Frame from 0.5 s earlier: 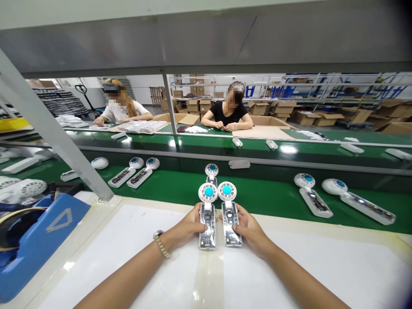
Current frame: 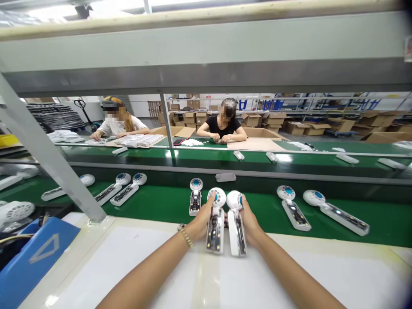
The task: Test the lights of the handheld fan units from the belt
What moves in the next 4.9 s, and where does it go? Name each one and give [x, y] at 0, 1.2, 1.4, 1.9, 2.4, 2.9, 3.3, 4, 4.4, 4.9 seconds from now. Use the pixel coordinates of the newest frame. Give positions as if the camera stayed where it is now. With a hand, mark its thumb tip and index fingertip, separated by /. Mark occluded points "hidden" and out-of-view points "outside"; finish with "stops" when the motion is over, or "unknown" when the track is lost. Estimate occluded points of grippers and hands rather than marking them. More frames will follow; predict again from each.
white handheld fan with blue center: [216, 221] [118, 207] stops
white handheld fan with blue center: [236, 224] [139, 210] stops
white handheld fan with blue center: [195, 197] [175, 199] [171, 199] [150, 200] [130, 235] [146, 232] [170, 234] [174, 235] stops
white handheld fan with blue center: [293, 209] [293, 209] [293, 209] [293, 209] [293, 209] [198, 216] [164, 246] [171, 238] [171, 238] [175, 236]
small white plastic housing: [226, 177] [201, 154] [203, 156] [222, 161] [222, 161] [222, 161] [222, 161] [222, 161] hidden hidden
left hand: [217, 194]/[222, 212] [180, 215]/[173, 201] [178, 214]/[167, 202] [159, 203]/[156, 199] [138, 227]/[145, 224] [152, 224]/[157, 222] [175, 236]/[173, 220] [178, 242]/[179, 224] stops
right hand: [240, 197]/[229, 212] [214, 158]/[214, 160] [213, 162]/[214, 161] unknown

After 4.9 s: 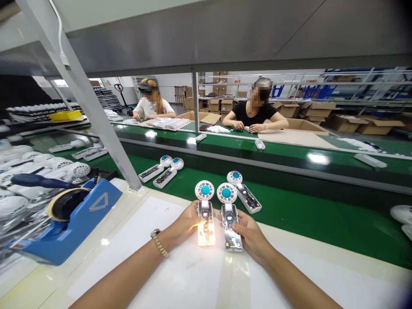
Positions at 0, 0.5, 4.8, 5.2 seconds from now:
white handheld fan with blue center: [205, 214] [205, 214] [91, 222] [91, 222]
white handheld fan with blue center: [230, 218] [231, 217] [114, 226] [114, 226]
white handheld fan with blue center: [245, 192] [245, 192] [209, 214] [209, 216]
white handheld fan with blue center: [404, 220] [404, 220] [227, 216] [227, 216]

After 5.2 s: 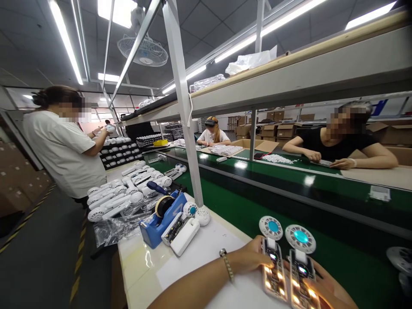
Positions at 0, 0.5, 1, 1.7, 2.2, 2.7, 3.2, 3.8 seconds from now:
white handheld fan with blue center: [273, 257] [272, 257] [273, 253] [274, 253] [273, 255] [273, 255] [273, 255] [224, 189]
white handheld fan with blue center: [303, 268] [301, 269] [301, 266] [302, 266] [301, 270] [301, 270] [305, 273] [349, 243]
left hand: [276, 271]/[273, 244] [277, 270]/[273, 244] [278, 262]/[276, 242] [276, 264]/[275, 242] [279, 272]/[276, 244] [276, 273]/[274, 243] [278, 268]/[278, 244] [232, 186]/[228, 184]
right hand: [305, 270]/[301, 255] [305, 271]/[299, 253] [304, 270]/[299, 249] [304, 272]/[300, 249] [304, 275]/[300, 251] [303, 275]/[300, 251] [308, 266]/[298, 251] [344, 236]/[347, 239]

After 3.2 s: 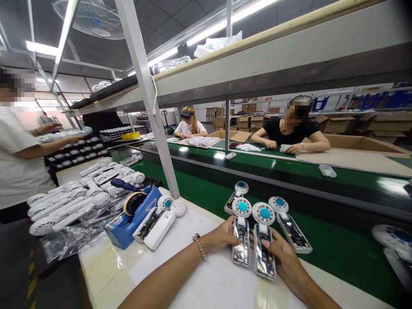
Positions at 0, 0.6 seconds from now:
white handheld fan with blue center: [241, 232] [200, 180]
white handheld fan with blue center: [265, 241] [296, 211]
left hand: [243, 242]/[245, 222] [207, 176]/[204, 175]
right hand: [267, 235]/[261, 225] [294, 206]/[295, 208]

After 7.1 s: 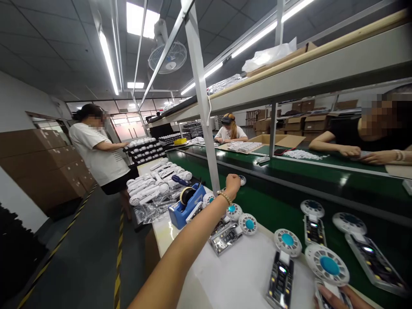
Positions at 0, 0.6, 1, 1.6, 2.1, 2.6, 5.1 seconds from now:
white handheld fan with blue center: [239, 182] [240, 180] [264, 193] [262, 233] [264, 234] [268, 237] [268, 240]
white handheld fan with blue center: [367, 251] [367, 251] [325, 227] [386, 303] [382, 293] [376, 292] [374, 303]
left hand: [240, 175]/[239, 175] [249, 179]/[247, 179] [268, 188]/[271, 196] [267, 240]/[265, 225] [269, 243]/[269, 227] [274, 245]/[271, 226] [271, 255]/[268, 229]

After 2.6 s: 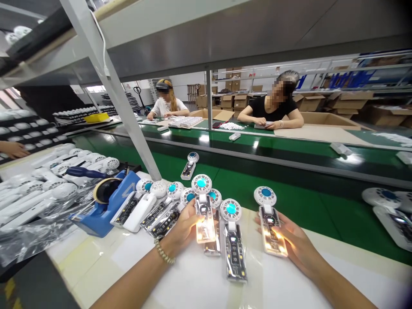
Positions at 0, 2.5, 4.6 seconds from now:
white handheld fan with blue center: [270, 221] [268, 225] [283, 256]
white handheld fan with blue center: [393, 218] [393, 218] [230, 160]
left hand: [208, 215]/[206, 198] [207, 226]/[205, 201] unknown
right hand: [274, 223]/[265, 209] [273, 226]/[269, 211] [230, 177]/[232, 176]

